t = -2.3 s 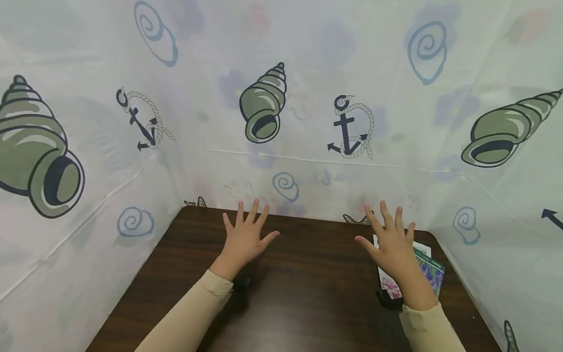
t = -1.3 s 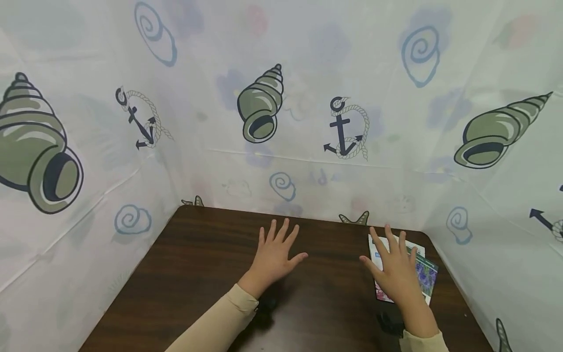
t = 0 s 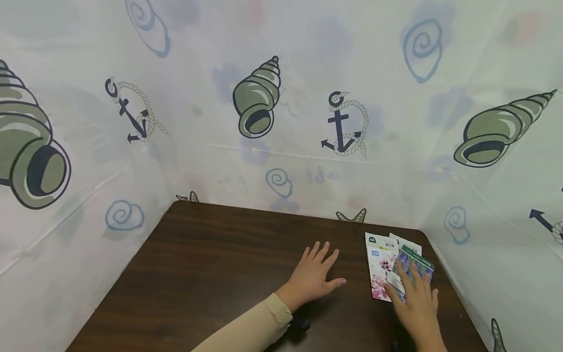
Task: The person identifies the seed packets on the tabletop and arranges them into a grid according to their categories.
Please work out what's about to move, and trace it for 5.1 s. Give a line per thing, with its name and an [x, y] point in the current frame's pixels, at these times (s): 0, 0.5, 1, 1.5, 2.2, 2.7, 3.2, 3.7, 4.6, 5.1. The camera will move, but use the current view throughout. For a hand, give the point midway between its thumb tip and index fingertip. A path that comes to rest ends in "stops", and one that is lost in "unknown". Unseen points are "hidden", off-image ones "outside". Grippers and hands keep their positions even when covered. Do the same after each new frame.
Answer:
pink blossom seed packet: [382, 274] [382, 274] [382, 274] [382, 274] [385, 274] [383, 273] [379, 274] [374, 275] [369, 274] [365, 278]
yellow flower seed packet: [379, 242] [379, 242] [379, 242] [379, 242] [383, 244] [380, 244] [380, 246] [382, 247] [377, 251] [375, 255]
right hand: [384, 272] [390, 274] [393, 276] [389, 277] [386, 278] [386, 280] [383, 281] stops

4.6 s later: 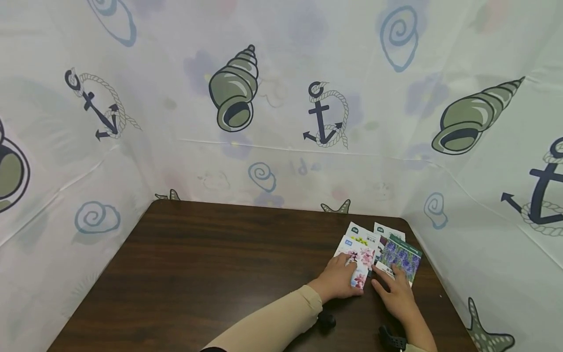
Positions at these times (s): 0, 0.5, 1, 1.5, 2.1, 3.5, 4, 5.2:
pink blossom seed packet: [353, 265] [350, 269] [343, 273] [339, 275] [332, 271] [294, 249] [284, 243] [252, 229]
left hand: [351, 277] [347, 278] [347, 277] [343, 280] [335, 275] [297, 249] [287, 243] [255, 227]

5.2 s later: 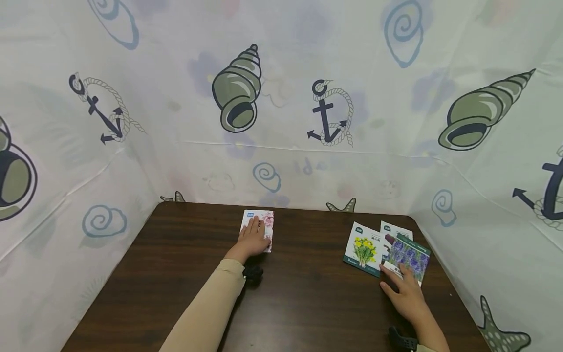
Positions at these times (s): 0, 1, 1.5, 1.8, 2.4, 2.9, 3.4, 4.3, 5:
lavender seed packet: [406, 259] [407, 259] [405, 261] [405, 266] [404, 276] [403, 288] [402, 299] [385, 301] [358, 297]
right hand: [371, 274] [371, 273] [378, 271] [386, 272] [389, 275] [393, 277] [387, 283] [367, 288] [345, 290]

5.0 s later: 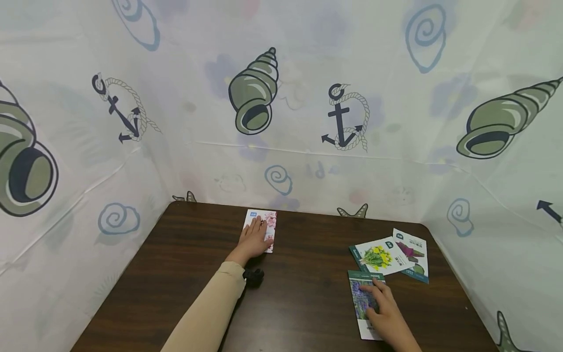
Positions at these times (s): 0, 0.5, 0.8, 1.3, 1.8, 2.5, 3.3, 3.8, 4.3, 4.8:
lavender seed packet: [369, 305] [360, 299] [352, 293] [339, 282] [331, 273] [326, 265] [316, 253] [310, 245] [307, 242] [305, 237]
yellow flower seed packet: [380, 257] [379, 258] [376, 259] [374, 262] [372, 268] stops
right hand: [357, 297] [345, 293] [338, 287] [326, 277] [318, 268] [311, 262] [300, 251] [295, 244] stops

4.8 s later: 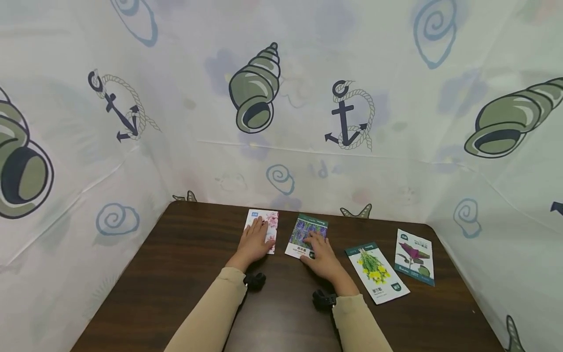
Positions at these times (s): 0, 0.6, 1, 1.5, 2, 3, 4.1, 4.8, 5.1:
right hand: [295, 247] [295, 246] [296, 244] [305, 240] [310, 242] [352, 257] [359, 272] [356, 274] [355, 274]

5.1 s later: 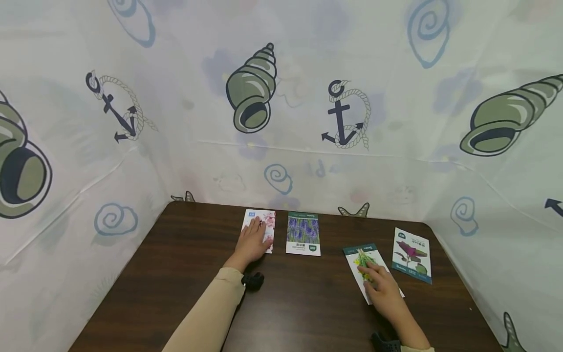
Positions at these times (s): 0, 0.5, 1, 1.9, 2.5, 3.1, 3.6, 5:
yellow flower seed packet: [372, 273] [368, 275] [366, 276] [355, 278] [347, 280] [342, 281] [337, 284] [317, 283]
right hand: [353, 273] [350, 275] [348, 274] [338, 277] [328, 281] [323, 283] [320, 284] [299, 285]

